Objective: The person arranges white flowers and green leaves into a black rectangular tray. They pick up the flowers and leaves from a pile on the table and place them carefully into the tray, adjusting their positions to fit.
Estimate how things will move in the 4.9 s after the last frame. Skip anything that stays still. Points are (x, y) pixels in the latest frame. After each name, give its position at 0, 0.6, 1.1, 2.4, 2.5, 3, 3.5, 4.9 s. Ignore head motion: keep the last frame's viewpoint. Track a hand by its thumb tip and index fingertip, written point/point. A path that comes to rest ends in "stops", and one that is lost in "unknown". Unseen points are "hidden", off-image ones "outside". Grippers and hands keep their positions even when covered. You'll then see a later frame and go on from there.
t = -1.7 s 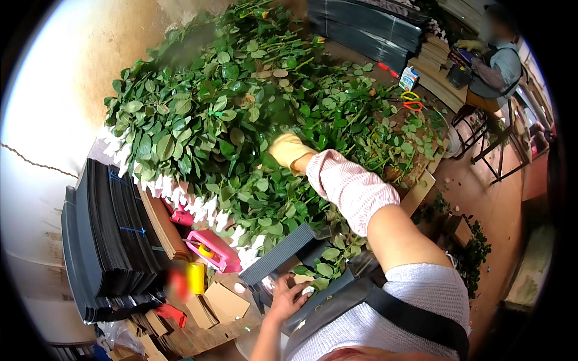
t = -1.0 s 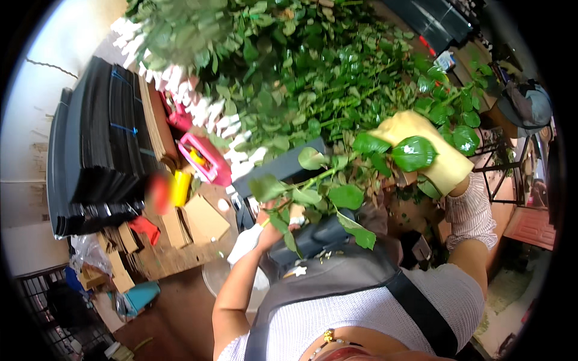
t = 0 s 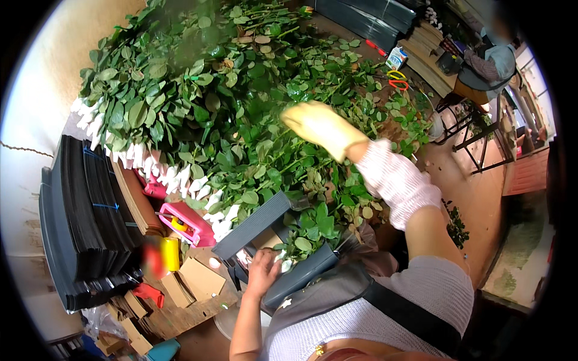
white-capped rose stem: hidden (245, 107) (260, 167) (321, 210) (321, 210) (321, 210) hidden hidden
bunch of white-capped roses: hidden hidden hidden (253, 146) (243, 126) (270, 155) (278, 164) (316, 218)
left hand: (280, 263)/(278, 254) (280, 262)/(278, 254) (276, 257)/(273, 249) (283, 261)/(269, 246) (283, 261)/(270, 245) (276, 252)/(271, 243) (276, 248)/(270, 244) (286, 251)/(271, 242)
right hand: (288, 122)/(288, 121) (250, 100)/(244, 98) (296, 124)/(255, 133) (265, 135)/(250, 129) (255, 109)/(242, 100) (286, 152)/(279, 149) (328, 143)/(301, 145) (172, 76)/(176, 73)

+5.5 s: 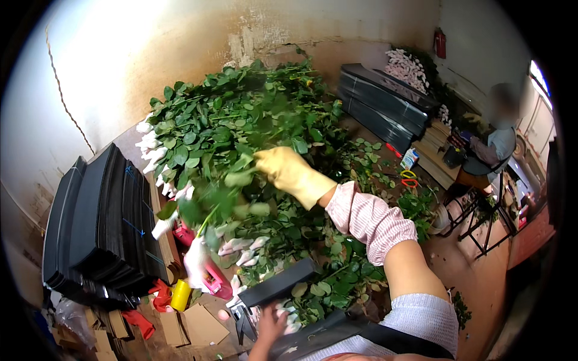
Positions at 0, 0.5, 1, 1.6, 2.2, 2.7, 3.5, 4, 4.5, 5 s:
white-capped rose stem: (246, 173) (276, 173) (334, 270) (302, 290) (301, 291) (305, 290) (308, 292) (308, 292) (307, 295) (303, 297)
white mesh bud sleeves: hidden hidden hidden hidden (277, 303) (250, 319) (273, 309) (267, 310) (262, 315) (265, 308)
left hand: (289, 313)/(276, 303) (285, 309)/(271, 298) (294, 311)/(287, 301) (292, 308)/(281, 302) (282, 304)/(276, 308) (253, 315)/(255, 318) (281, 305)/(275, 307) (276, 305)/(277, 306) (267, 307)/(266, 308) (274, 302)/(271, 301)
right hand: (267, 170)/(263, 170) (293, 172)/(279, 168) (358, 261)/(353, 257) (298, 293)/(303, 284) (303, 292)/(301, 282) (302, 293)/(305, 286) (304, 295)/(313, 290) (305, 296)/(312, 290) (306, 296)/(309, 293) (305, 296)/(306, 293)

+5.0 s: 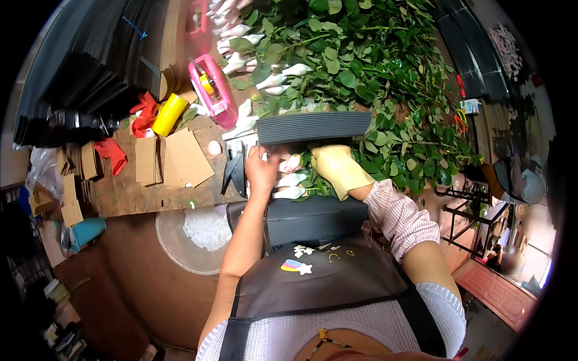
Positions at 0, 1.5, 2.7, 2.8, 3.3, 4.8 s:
white mesh bud sleeves: (265, 156) (264, 175) (261, 163) (262, 162) (270, 159) (253, 195)
left hand: (278, 152)/(275, 150) (277, 171)/(275, 172) (269, 160)/(259, 146) (272, 160)/(261, 146) (281, 152)/(274, 146) (269, 190)/(262, 195)
right hand: (314, 159)/(316, 156) (310, 168)/(316, 155) (310, 158)/(310, 144) (310, 158)/(309, 144) (312, 157)/(313, 142) (309, 191)/(313, 182)

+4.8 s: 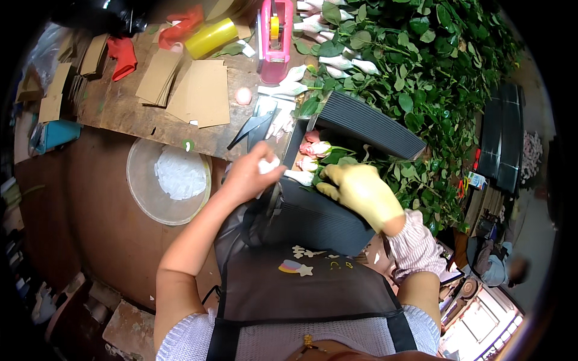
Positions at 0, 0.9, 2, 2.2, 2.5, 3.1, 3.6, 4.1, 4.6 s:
white mesh bud sleeves: (268, 165) (161, 196) hidden hidden hidden hidden hidden hidden hidden
left hand: (280, 166)/(269, 168) (270, 177)/(259, 150) (301, 171)/(301, 141) (306, 163)/(304, 145) (306, 162)/(295, 129) (309, 147)/(300, 128) (308, 151)/(302, 132) (295, 137)/(288, 119) unknown
right hand: (323, 186)/(329, 178) (324, 190)/(316, 185) (340, 202)/(324, 164) (345, 211)/(328, 162) (325, 152)/(325, 150) (327, 151)/(331, 148) (312, 131)/(308, 125) (345, 159)/(345, 142) (336, 200)/(335, 172)

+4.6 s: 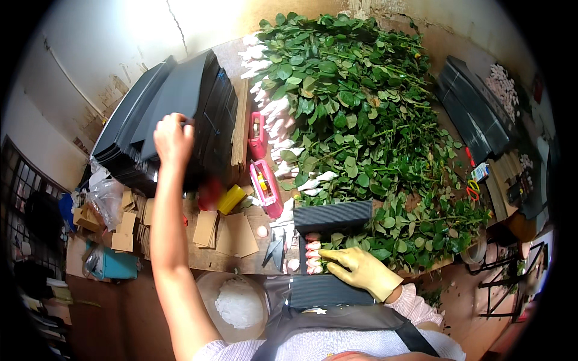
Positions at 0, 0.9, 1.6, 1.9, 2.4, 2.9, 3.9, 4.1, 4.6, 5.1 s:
folded black corrugated wrapper: (331, 255) (331, 255) (331, 255) (331, 255) (331, 255) (331, 255) (331, 255) (319, 280) (336, 282) (336, 282)
black corrugated sheet: (176, 104) (336, 202) (336, 208) (333, 205) (340, 216) (334, 213) (336, 218) (336, 216) (336, 206) (338, 213)
small brown cardboard piece: (238, 235) (238, 235) (238, 235) (238, 235) (241, 232) (322, 255) (328, 250) (330, 252) (330, 245) (330, 239)
left hand: (189, 123)/(182, 120) (308, 253)/(304, 262) (330, 267)/(339, 242) (336, 274)/(334, 250) (341, 262)/(348, 246) (336, 263)/(338, 238) (318, 275)/(320, 259) (318, 276)/(321, 258) (318, 272)/(320, 258) (319, 271)/(320, 258)
right hand: (329, 267)/(321, 251) (370, 249)/(384, 254) (340, 276)/(335, 274) (325, 229)/(323, 212) (254, 249)/(243, 225) (343, 252)/(329, 244) (335, 289)/(332, 268) (335, 289)/(329, 276) (358, 199)/(354, 186) (351, 155)/(350, 150)

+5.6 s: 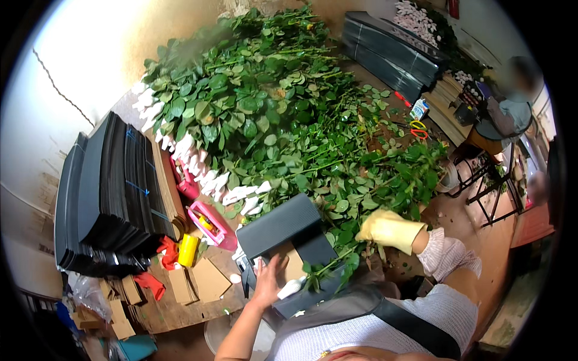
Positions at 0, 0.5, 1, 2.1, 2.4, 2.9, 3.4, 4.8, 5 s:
white-capped rose stem: (348, 253) (344, 246) (328, 257) (328, 257) (328, 257) hidden hidden hidden hidden
bunch of white-capped roses: hidden hidden (212, 81) (240, 127) (247, 133) (353, 232) (338, 243) stops
left hand: (298, 286)/(280, 255) (298, 287)/(295, 276) (293, 289)/(301, 280) (297, 290)/(299, 277) (296, 283)/(297, 274) (300, 284)/(286, 259) (300, 283)/(300, 265) (290, 267)/(287, 261) (289, 265)/(287, 260)
right hand: (372, 236)/(358, 239) (357, 242)/(354, 237) (238, 86)/(218, 60) (268, 129)/(250, 116) (268, 133)/(261, 129) (379, 219)/(366, 221) (251, 101)/(244, 92) (253, 135)/(258, 132) (280, 147)/(283, 148)

